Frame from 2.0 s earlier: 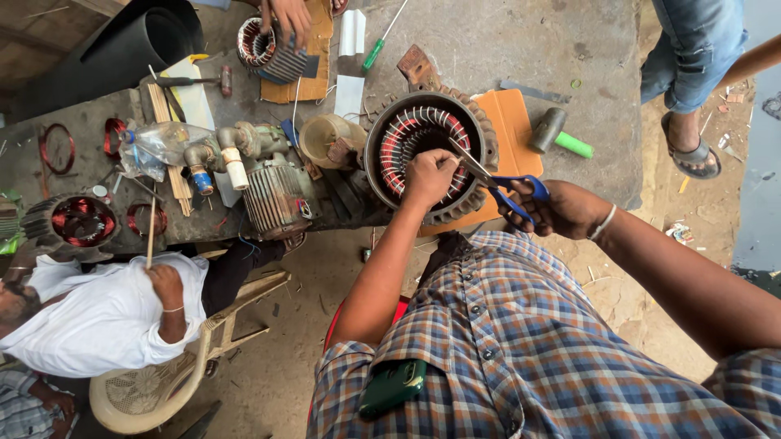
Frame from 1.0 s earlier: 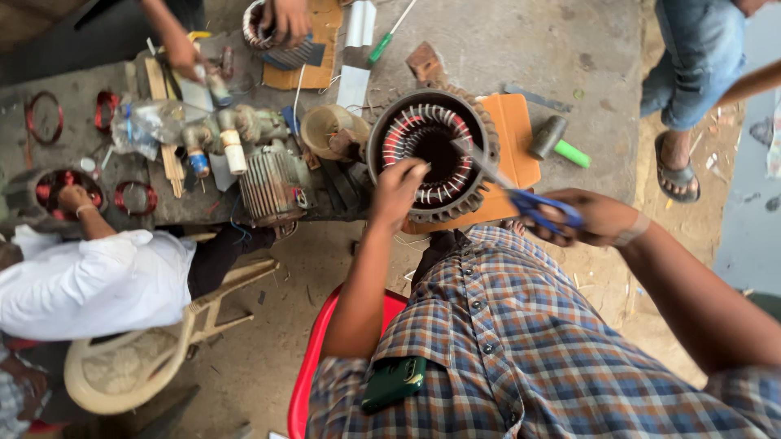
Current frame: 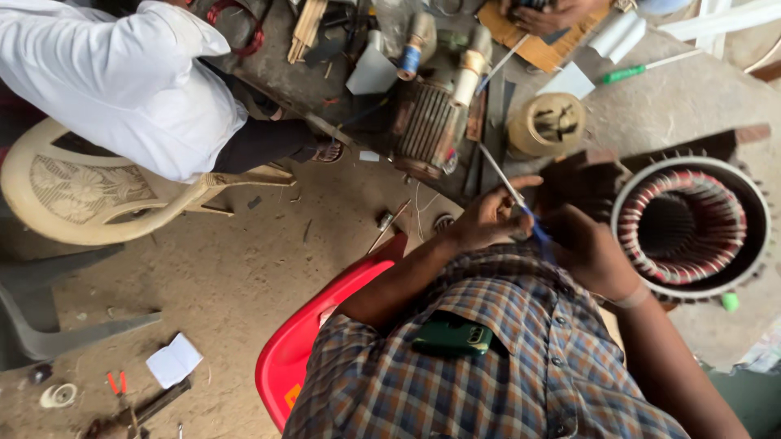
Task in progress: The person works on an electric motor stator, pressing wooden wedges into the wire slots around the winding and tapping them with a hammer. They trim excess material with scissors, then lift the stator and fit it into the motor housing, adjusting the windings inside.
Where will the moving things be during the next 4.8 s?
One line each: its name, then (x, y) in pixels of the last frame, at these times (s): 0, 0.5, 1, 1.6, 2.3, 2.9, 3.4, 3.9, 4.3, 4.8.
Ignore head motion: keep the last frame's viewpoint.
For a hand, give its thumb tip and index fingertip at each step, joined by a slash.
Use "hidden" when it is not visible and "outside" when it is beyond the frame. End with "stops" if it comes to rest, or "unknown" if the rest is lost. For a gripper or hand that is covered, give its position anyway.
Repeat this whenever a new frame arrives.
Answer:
blue-handled scissors: (525, 210) (353, 105) (336, 54) stops
green-handled mallet: (730, 300) (730, 300) (730, 300) (730, 300) (730, 300) (730, 300) (746, 267) outside (748, 239) (698, 224)
large finned motor housing with stator windings: (677, 226) (677, 226) (677, 226) (677, 226) (684, 229) (694, 225) (688, 228) (680, 228) stops
left hand: (515, 215)/(521, 186) (316, 62)/(339, 89) (348, 81)/(354, 88) (618, 149)/(625, 173) (646, 179)/(650, 150) (657, 179)/(663, 152) (661, 177)/(664, 149) (651, 172)/(661, 149) (625, 167)/(639, 153) (629, 167)/(642, 156)
right hand: (548, 248)/(543, 226) (582, 257)/(581, 237) (598, 326)/(604, 311) (654, 312)/(646, 305) outside/(780, 205) outside (723, 266)/(744, 266) (780, 248)/outside (728, 257)/(751, 240) (690, 242)/(707, 219)

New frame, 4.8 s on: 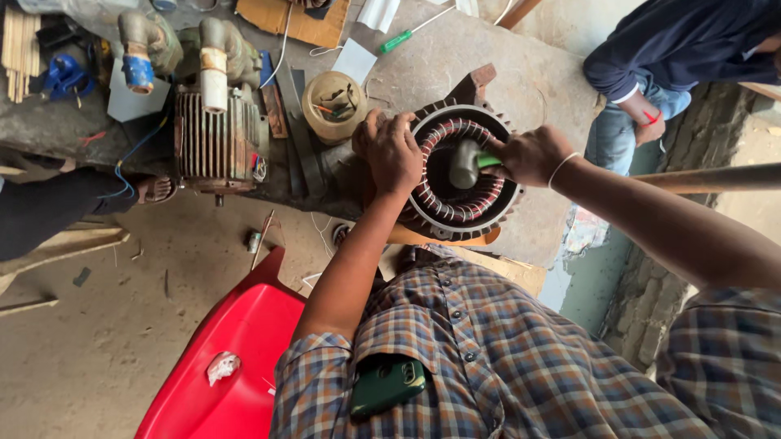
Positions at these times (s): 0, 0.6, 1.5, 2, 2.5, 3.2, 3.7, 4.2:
green-handled mallet: (472, 162) (469, 158) (459, 169) (514, 127) (490, 180) (557, 99) (476, 170) (465, 180)
left hand: (405, 128)/(412, 115) (404, 129)/(412, 117) (405, 127)/(413, 116) (402, 131)/(411, 121) (405, 133)/(415, 121) (405, 137)/(415, 127) (411, 141)/(419, 129) (409, 142)/(420, 131)
right hand: (477, 179)/(485, 154) (494, 180)/(500, 152) (484, 154)/(493, 140) (503, 169)/(511, 150) (510, 195)/(528, 187) (517, 164)/(528, 153) (472, 210)/(495, 217) (471, 218)/(494, 213)

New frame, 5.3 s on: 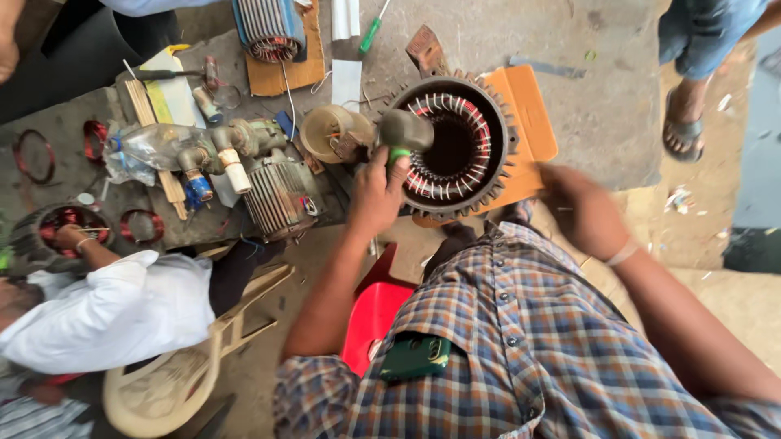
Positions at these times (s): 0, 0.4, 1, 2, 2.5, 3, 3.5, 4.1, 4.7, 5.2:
green-handled mallet: (404, 138) (425, 150) (419, 157) (428, 134) (454, 141) (435, 129) (589, 206) (443, 114) (551, 120) (544, 196)
large finned motor housing with stator windings: (447, 146) (447, 146) (447, 146) (447, 146) (447, 146) (447, 146) (447, 146) (462, 138) (467, 137) (470, 138)
left hand: (410, 164)/(401, 156) (425, 166)/(409, 149) (418, 161)/(407, 142) (421, 143)/(417, 122) (426, 133)/(447, 124) (414, 118)/(434, 111) (455, 184)/(453, 159) (432, 112)/(409, 64) (434, 111)/(412, 68) (438, 113)/(415, 69)
right hand: (543, 206)/(538, 171) (641, 249)/(647, 239) (633, 245)/(639, 237) (581, 279)/(592, 272) (537, 324)/(546, 321) (544, 311)/(562, 304) (541, 202)/(542, 194) (479, 133)/(478, 101) (533, 138)/(530, 127) (529, 207)/(536, 190)

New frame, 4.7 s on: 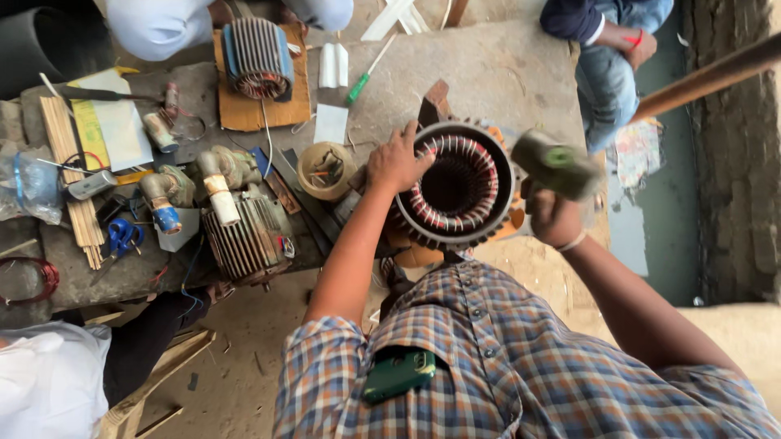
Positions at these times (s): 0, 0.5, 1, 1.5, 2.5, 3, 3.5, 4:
green-handled mallet: (555, 166) (560, 225) (596, 249) (506, 268) (460, 143) (605, 173) (561, 180) (555, 189)
left hand: (432, 158)/(411, 119) (435, 159)/(415, 120) (438, 162)/(417, 123) (438, 163)/(418, 125) (407, 115)/(406, 115) (415, 120)/(405, 124) (417, 124)/(403, 130) (411, 122)/(398, 133)
right hand: (540, 180)/(530, 172) (547, 235)/(543, 223) (545, 255)/(546, 246) (485, 269)/(494, 261) (466, 161)/(472, 160) (589, 187)/(592, 181) (557, 185)/(572, 176) (530, 130)/(533, 105)

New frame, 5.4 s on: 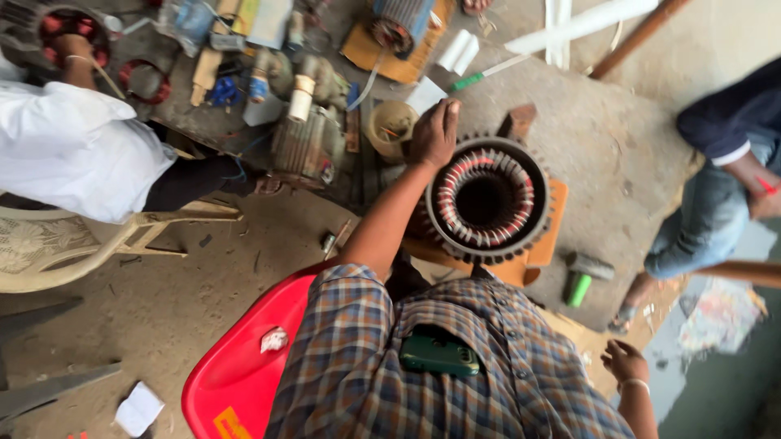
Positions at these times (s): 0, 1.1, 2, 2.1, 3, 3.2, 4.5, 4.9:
large finned motor housing with stator windings: (484, 198) (484, 198) (485, 203) (484, 203) (485, 207) (484, 204) (484, 217) (515, 182)
translucent beige plastic jar: (393, 128) (384, 83) (387, 91) stops
left hand: (455, 102)/(455, 100) (393, 95)/(395, 85) (445, 134)/(436, 157) (444, 130)/(435, 154) (444, 116)/(438, 141) (439, 122)/(432, 148) (384, 211)/(391, 225) (451, 132)/(454, 145)
right hand: (602, 322)/(601, 324) (481, 360)/(490, 356) (538, 332)/(547, 327) (535, 329)/(543, 325) (546, 242)/(575, 230) (539, 202)/(565, 190) (528, 250)/(525, 223) (616, 162)/(579, 155)

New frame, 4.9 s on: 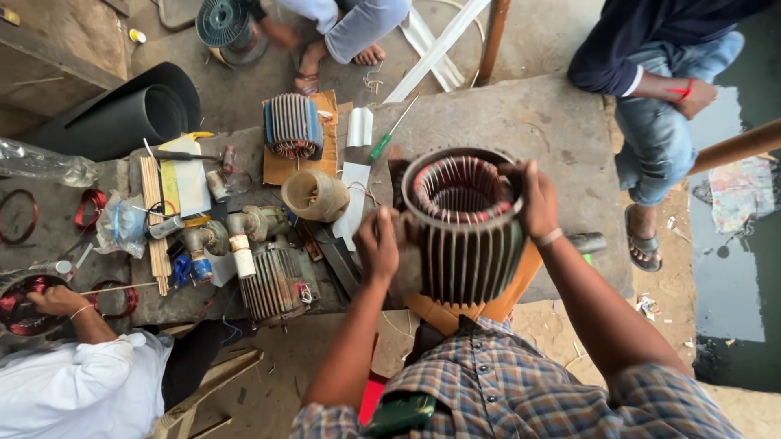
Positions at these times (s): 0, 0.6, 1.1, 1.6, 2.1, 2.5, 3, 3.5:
large finned motor housing with stator windings: (461, 226) (460, 188) (470, 185) (461, 176) (461, 173) (460, 166) (461, 151) (467, 147)
orange cardboard sheet: (482, 305) (482, 305) (482, 305) (482, 305) (482, 305) (482, 305) (473, 260) (471, 272)
left hand: (382, 212)/(393, 218) (409, 105)/(405, 109) (410, 79)/(409, 81) (409, 80)/(407, 81) (378, 138)/(377, 135) (472, 233)/(467, 215) (491, 167)/(490, 168) (512, 146)/(510, 145)
right hand: (534, 160)/(502, 166) (489, 103)/(500, 105) (481, 69)/(490, 74) (475, 174)/(486, 140) (542, 143)/(558, 124) (550, 211)/(574, 191) (528, 245)/(533, 222) (509, 314)/(523, 303)

